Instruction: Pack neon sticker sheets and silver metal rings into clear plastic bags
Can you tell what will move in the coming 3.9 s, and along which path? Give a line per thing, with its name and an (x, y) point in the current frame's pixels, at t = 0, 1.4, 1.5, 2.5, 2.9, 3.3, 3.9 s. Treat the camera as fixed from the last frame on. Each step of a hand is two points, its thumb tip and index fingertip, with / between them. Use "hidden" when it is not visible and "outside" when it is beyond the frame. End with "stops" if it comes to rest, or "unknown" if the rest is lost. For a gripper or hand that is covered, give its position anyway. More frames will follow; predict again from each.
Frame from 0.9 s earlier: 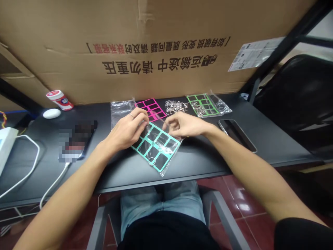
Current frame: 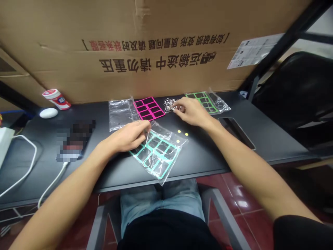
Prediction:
bunch of silver key rings: hidden (169, 108) (168, 108) (171, 111) (163, 127) (153, 144) hidden
right hand: (175, 111)/(173, 109) (171, 101)/(175, 104) (171, 103)/(174, 105) (167, 109)/(172, 108) (160, 128)/(159, 124) (160, 141)/(150, 135) (173, 113)/(174, 115)

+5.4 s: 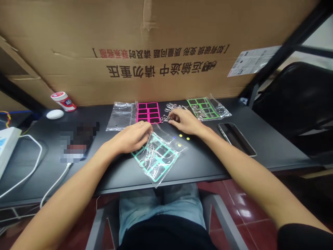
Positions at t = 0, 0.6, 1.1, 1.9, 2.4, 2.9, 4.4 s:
bunch of silver key rings: (168, 119) (178, 113) (167, 131) (161, 128) (159, 148) hidden hidden
right hand: (170, 122)/(169, 119) (178, 107)/(177, 105) (164, 125)/(164, 121) (162, 121)/(163, 121) (165, 140)/(157, 134) (167, 123)/(163, 119) (185, 114)/(184, 111)

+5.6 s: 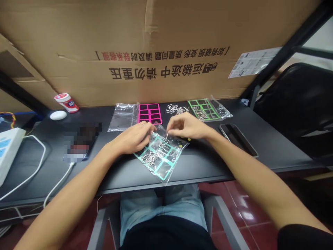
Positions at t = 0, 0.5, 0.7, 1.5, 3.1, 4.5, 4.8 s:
clear bag with teal sticker sheet: (160, 154) (161, 154) (161, 154) (159, 155) (164, 128) hidden (211, 108)
left hand: (150, 136)/(152, 136) (150, 136)/(152, 136) (150, 136)/(152, 136) (149, 136)/(151, 137) (145, 121)/(146, 114) (138, 124)/(129, 117) (139, 125)/(129, 117)
right hand: (168, 136)/(169, 135) (182, 116)/(181, 114) (180, 119)/(181, 119) (179, 113)/(179, 112) (175, 118)/(168, 116) unknown

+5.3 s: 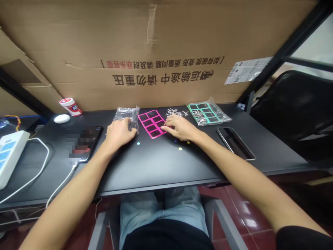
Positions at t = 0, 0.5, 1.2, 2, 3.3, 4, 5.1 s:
pink sticker sheet: (153, 124) (162, 131) (171, 137) (174, 138) (165, 128) (164, 135) (150, 140)
clear plastic bag: (126, 122) (132, 122) (136, 124) (138, 128) (140, 137) (149, 138) (149, 140)
left hand: (134, 130)/(131, 122) (132, 130)/(135, 122) (134, 132)/(147, 128) (150, 137)/(150, 130) (143, 136)/(148, 133) (154, 136)/(153, 133) (157, 135)/(156, 131)
right hand: (162, 129)/(164, 132) (167, 136)/(165, 121) (168, 143)/(171, 129) (158, 142)/(162, 126) (167, 120)/(174, 119) (162, 128)/(168, 126) (158, 135)/(155, 130)

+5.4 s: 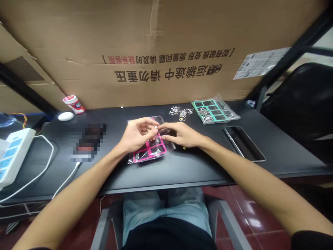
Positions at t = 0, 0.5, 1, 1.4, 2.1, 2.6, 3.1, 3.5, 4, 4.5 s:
pink sticker sheet: (148, 142) (155, 149) (154, 157) (156, 154) (161, 154) (161, 154) (160, 154) (162, 153) (162, 154) (161, 151)
clear plastic bag: (149, 142) (158, 149) (155, 157) (158, 152) (162, 151) (162, 151) (162, 151) (164, 150) (164, 152) (162, 150)
cluster of silver rings and clasps: (183, 115) (183, 115) (183, 115) (183, 115) (183, 115) (183, 117) (186, 114) (179, 119) (166, 140) (162, 148)
left hand: (161, 133)/(159, 128) (154, 134)/(159, 134) (158, 139)/(159, 141) (154, 139)/(156, 139) (156, 138)/(156, 140) (156, 139)/(156, 140) (156, 137)/(156, 140) (156, 138)/(156, 140) (158, 139)/(158, 138) (158, 134)/(158, 134)
right hand: (161, 139)/(154, 132) (165, 140)/(162, 137) (165, 150)/(160, 145) (183, 116)/(183, 107) (186, 118)/(183, 114) (184, 120)/(181, 116) (185, 108)/(186, 108) (178, 112)/(177, 109) (163, 136)/(161, 133) (168, 142)/(161, 134)

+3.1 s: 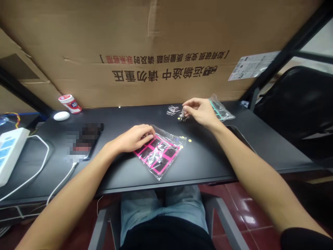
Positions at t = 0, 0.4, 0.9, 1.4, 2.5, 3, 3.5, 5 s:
cluster of silver rings and clasps: (184, 114) (176, 118) (163, 139) (160, 146) (160, 146) (160, 146) (159, 146) (158, 149)
right hand: (183, 108)/(183, 108) (175, 112)/(175, 109) (161, 135)/(159, 132) (166, 141)/(159, 133) unknown

